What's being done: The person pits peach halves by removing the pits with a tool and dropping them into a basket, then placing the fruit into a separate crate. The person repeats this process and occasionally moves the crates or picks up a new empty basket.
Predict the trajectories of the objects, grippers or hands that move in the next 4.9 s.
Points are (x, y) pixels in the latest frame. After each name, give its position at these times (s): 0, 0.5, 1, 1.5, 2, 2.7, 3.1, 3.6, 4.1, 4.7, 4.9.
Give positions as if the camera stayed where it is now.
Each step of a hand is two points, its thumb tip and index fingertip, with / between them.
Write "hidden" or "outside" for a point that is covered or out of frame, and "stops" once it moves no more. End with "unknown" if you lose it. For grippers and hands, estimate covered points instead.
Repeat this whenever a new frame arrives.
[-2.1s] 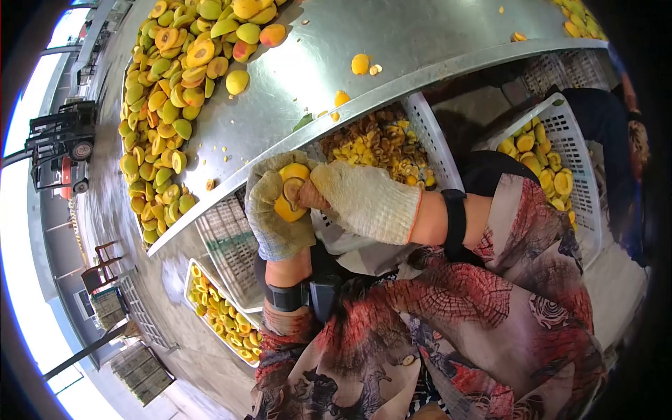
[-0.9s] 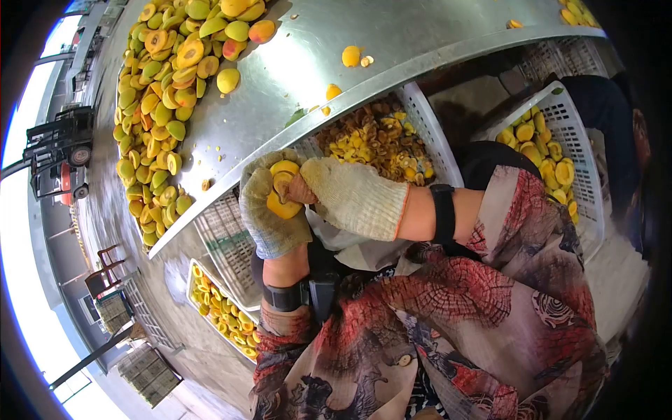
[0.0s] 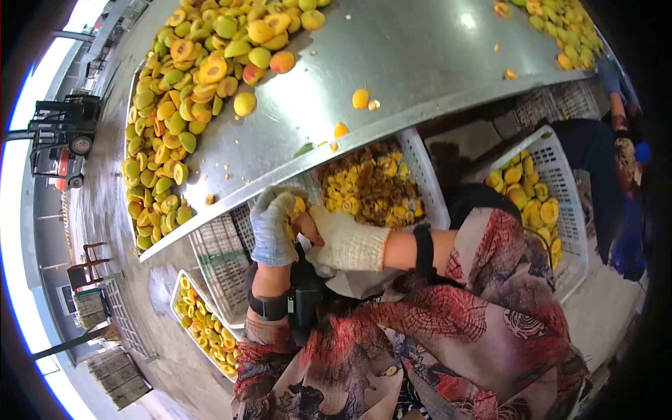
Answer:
green-handled pitting tool: (309, 228) (326, 245) (299, 198) (305, 195) (306, 212) (316, 238) (325, 250) (304, 223) (342, 213) (350, 234) (345, 239)
yellow peach half: (296, 211) (295, 211) (287, 196) (288, 198) (295, 205) (306, 211) (298, 213) (266, 212) (213, 313) hidden hidden
left hand: (287, 200)/(298, 194) (283, 199)/(295, 189) (268, 181)/(295, 172) (259, 191)/(274, 171) (272, 196)/(283, 179) (302, 206)/(312, 196) (291, 207)/(306, 200) (244, 197)/(258, 188) (198, 311)/(200, 309) (199, 304)/(194, 302) (203, 306)/(197, 302)
right hand: (312, 252)/(308, 229) (307, 264)/(310, 239) (310, 210)/(313, 191) (309, 209)/(316, 196) (305, 218)/(314, 212) (318, 268)/(311, 247) (317, 276)/(320, 267) (312, 217)/(313, 206) (353, 223)/(345, 207) (355, 243)/(352, 229) (351, 247)/(345, 235)

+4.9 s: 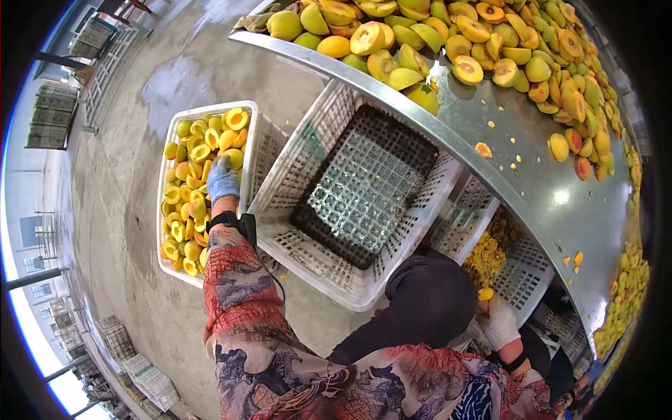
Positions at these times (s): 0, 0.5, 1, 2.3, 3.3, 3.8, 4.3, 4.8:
green-handled pitting tool: (485, 306) (490, 311) (496, 297) (583, 289) (555, 309) (549, 326) (525, 335) (519, 377)
yellow-green peach half: hidden hidden hidden (589, 269) (581, 314) (577, 319) (557, 317) (551, 324)
left hand: (232, 171)/(228, 157) (230, 161)/(233, 158) (243, 147)/(234, 131) (605, 242)/(600, 248) (591, 306)/(590, 296) (579, 314)/(584, 310) (559, 323)/(559, 319) (554, 332)/(553, 324)
right hand: (484, 316)/(490, 305) (485, 321)/(490, 315) (499, 306)/(506, 297) (572, 306)/(582, 293) (543, 323)/(560, 306) (535, 342)/(550, 324) (509, 353)/(527, 325) (510, 376)/(514, 360)

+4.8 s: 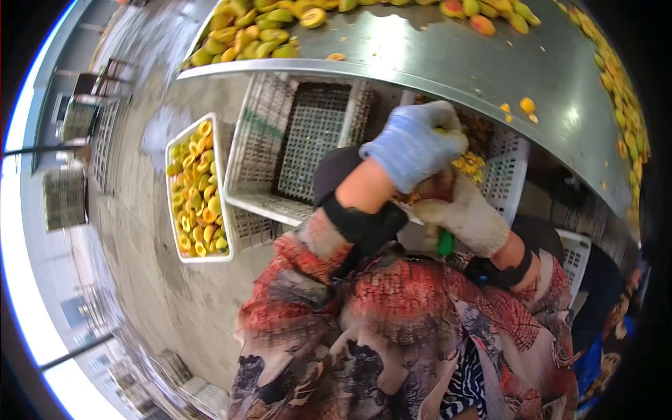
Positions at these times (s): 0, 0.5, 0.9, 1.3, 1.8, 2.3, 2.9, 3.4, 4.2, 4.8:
green-handled pitting tool: (445, 215) (431, 230) (409, 245) (439, 241) (466, 228) (452, 177) (448, 146) (456, 180) (428, 174) (474, 117)
yellow-green peach half: (446, 134) (445, 140) (443, 144) (442, 150) (452, 144) (459, 152) (433, 126) (273, 121) hidden hidden
left hand: (459, 142)/(455, 136) (446, 152)/(442, 146) (427, 167)/(425, 158) (461, 165)/(459, 163) (473, 153)/(476, 152) (464, 130)/(464, 135) (419, 95)/(431, 99) (242, 110)/(258, 100) (228, 247)/(227, 243) outside
right hand: (418, 210)/(420, 193) (406, 230)/(404, 206) (385, 249)/(384, 215) (412, 246)/(423, 241) (439, 235)/(458, 230) (441, 183)/(443, 168) (459, 153)/(462, 144) (459, 192)/(456, 179) (429, 181)/(433, 174) (472, 129)/(479, 122)

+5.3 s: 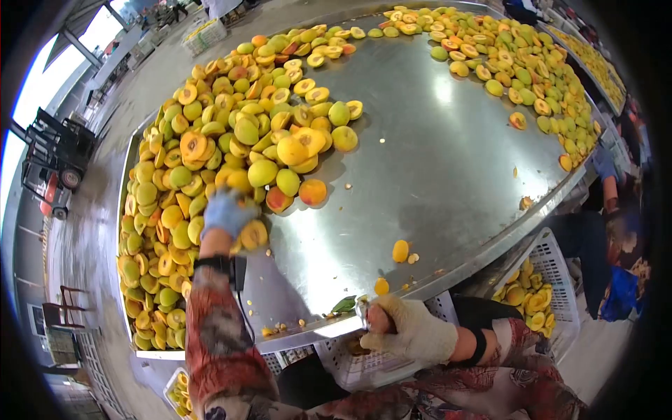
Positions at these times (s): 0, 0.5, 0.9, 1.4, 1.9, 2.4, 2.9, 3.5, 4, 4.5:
green-handled pitting tool: (373, 317) (364, 81) (304, 78) (288, 120) (319, 94) (280, 197) (286, 336) (345, 390) (361, 382) (360, 388)
orange-yellow peach half: hidden hidden hidden hidden hidden hidden (237, 323) (330, 392) (358, 396) (360, 392)
red-orange peach half: (313, 192) (313, 192) (313, 192) (323, 229) (342, 291) stops
red and green peach half: (278, 198) (278, 198) (278, 198) (270, 231) (249, 296) (249, 296) hidden hidden hidden hidden
green peach half: (288, 182) (288, 182) (288, 182) (293, 227) hidden hidden hidden hidden hidden hidden
large yellow peach half with pit: (308, 142) (308, 142) (308, 142) (312, 189) (293, 289) stops
round yellow-green peach half: (344, 139) (344, 139) (344, 139) (350, 175) (343, 241) stops
left hand: (255, 212)/(242, 190) (242, 178)/(228, 151) (291, 120)/(283, 97) (298, 167)/(293, 148) (254, 254)/(246, 229) (244, 252)/(237, 234) (196, 318)/(214, 297) (303, 392)/(312, 372) (340, 400)/(343, 375) (343, 400)/(345, 376)
right hand: (367, 342)/(371, 321) (357, 93)/(369, 87) (303, 86)/(312, 79) (287, 127)/(292, 125) (321, 99)/(323, 95) (291, 202)/(289, 196) (295, 363)/(291, 336) (356, 400)/(352, 389) (367, 391)/(367, 378) (366, 406)/(363, 386)

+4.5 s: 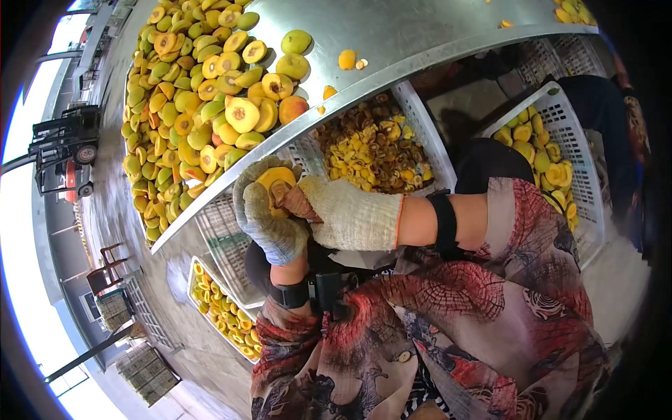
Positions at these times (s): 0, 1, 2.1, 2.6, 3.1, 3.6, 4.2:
green-handled pitting tool: (297, 202) (323, 229) (324, 230) (302, 216) (304, 215) (313, 240) (306, 209)
orange-yellow peach half: (276, 189) (285, 176) (293, 191) (284, 191) (280, 193) (278, 199) (224, 217)
left hand: (247, 190)/(259, 167) (271, 170)/(288, 158) (280, 183)/(295, 175) (263, 188)/(278, 170) (251, 189)/(271, 170) (246, 197)/(274, 175) (195, 225)/(208, 201)
right hand: (306, 228)/(302, 200) (303, 255)/(304, 240) (311, 248)/(315, 230) (312, 235)/(304, 220) (310, 239)/(311, 222) (294, 253)/(303, 251) (321, 220)/(321, 211)

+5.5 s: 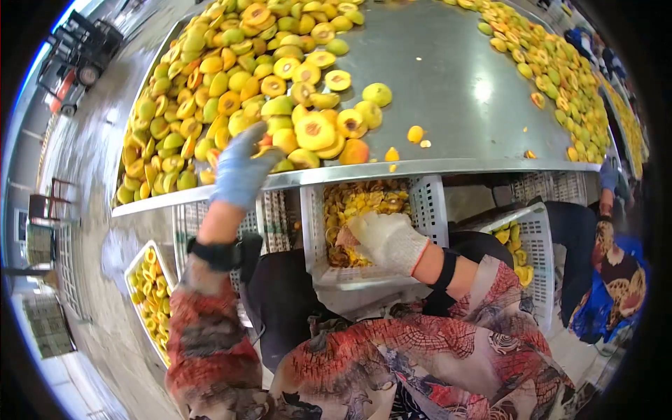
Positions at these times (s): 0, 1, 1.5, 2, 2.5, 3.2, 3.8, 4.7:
green-handled pitting tool: (348, 235) (372, 194) (365, 206) (348, 223) (356, 241) (403, 265) (371, 237) (360, 240)
large yellow peach half: hidden (357, 178) (361, 194) (365, 208) (372, 217) (377, 215) (195, 274) hidden
left hand: (279, 153)/(264, 128) (344, 162)/(349, 150) (332, 168)/(357, 160) (353, 186)/(359, 173) (367, 200)/(369, 191) (373, 200)/(381, 193) (169, 276)/(181, 259) (241, 150)/(239, 142)
right hand: (358, 244)/(360, 234) (372, 222)/(382, 197) (367, 227)/(371, 208) (352, 244)/(355, 224) (358, 265)/(354, 241) (388, 280)/(392, 285) (381, 241)/(378, 236) (370, 253)/(371, 238)

